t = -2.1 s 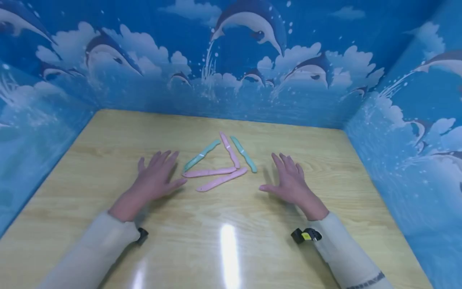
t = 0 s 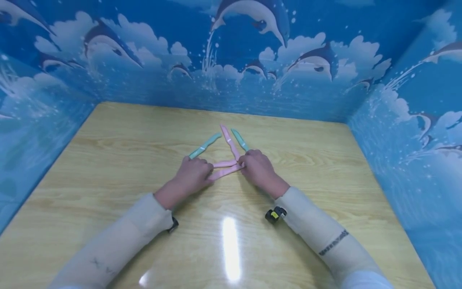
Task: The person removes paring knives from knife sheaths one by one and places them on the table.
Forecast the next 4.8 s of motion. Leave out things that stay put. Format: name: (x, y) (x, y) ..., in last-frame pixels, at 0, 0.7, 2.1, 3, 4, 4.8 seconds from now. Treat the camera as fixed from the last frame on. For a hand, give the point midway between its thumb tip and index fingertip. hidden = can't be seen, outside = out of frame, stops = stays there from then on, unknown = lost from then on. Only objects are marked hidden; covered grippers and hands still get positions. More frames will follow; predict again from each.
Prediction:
left hand: (210, 180) (209, 179) (210, 170) (213, 178) stops
right hand: (239, 167) (239, 167) (243, 169) (246, 174) (243, 173) (236, 175)

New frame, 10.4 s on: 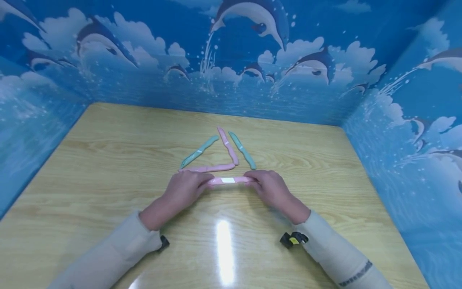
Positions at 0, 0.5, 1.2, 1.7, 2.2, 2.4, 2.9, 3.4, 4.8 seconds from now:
pink-handled paring knife: (237, 180) (239, 180) (241, 179) (246, 176) (245, 178) (245, 177) (246, 177) (247, 174) (249, 172)
pink knife sheath: (213, 181) (212, 183) (210, 181) (207, 176) (204, 177) (202, 175) stops
left hand: (212, 183) (211, 184) (209, 183) (205, 177) stops
right hand: (243, 182) (246, 181) (250, 179) (255, 177) (253, 179) (253, 179) (254, 178) (253, 176) (248, 181)

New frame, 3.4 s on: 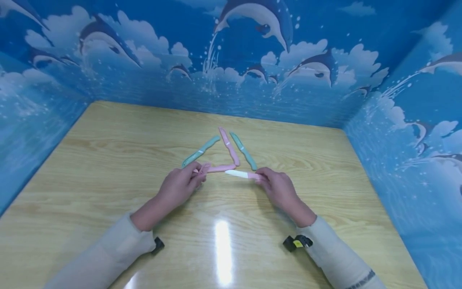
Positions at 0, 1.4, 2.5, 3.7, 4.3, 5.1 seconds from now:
pink-handled paring knife: (248, 175) (251, 173) (252, 172) (255, 171) (259, 168) (272, 161)
pink knife sheath: (201, 172) (203, 174) (206, 181) (229, 183) (243, 178) (260, 169)
left hand: (204, 175) (206, 178) (209, 178) (231, 181) (245, 177) (258, 165)
right hand: (255, 178) (250, 182) (250, 181) (251, 178) (256, 174) (270, 168)

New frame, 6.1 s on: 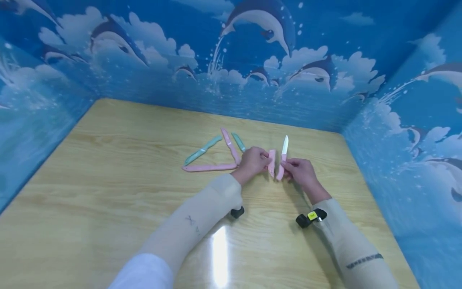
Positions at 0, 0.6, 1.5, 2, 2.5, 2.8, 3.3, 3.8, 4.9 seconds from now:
pink-handled paring knife: (283, 157) (284, 159) (282, 164) (284, 165) (285, 167) (290, 158) stops
pink knife sheath: (271, 163) (273, 166) (275, 174) (275, 175) (276, 177) (275, 175) (275, 175) hidden hidden
left hand: (269, 158) (269, 152) (276, 159) (275, 160) (277, 159) (277, 156) (270, 156) (264, 155) (240, 148)
right hand: (282, 163) (283, 165) (282, 167) (282, 168) (284, 166) (283, 166) (274, 167) (267, 167) (256, 162)

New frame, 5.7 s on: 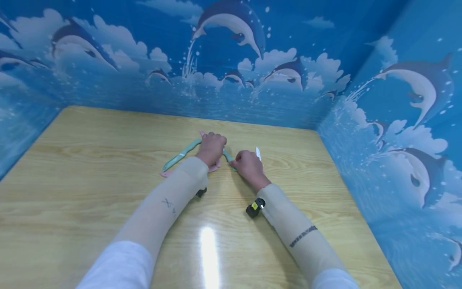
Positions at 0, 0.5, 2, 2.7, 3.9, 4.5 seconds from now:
green sheathed paring knife: (226, 154) (226, 154) (247, 159) (246, 164) (229, 172) (225, 179)
right hand: (231, 163) (230, 164) (243, 165) (240, 164) (231, 175) (230, 181)

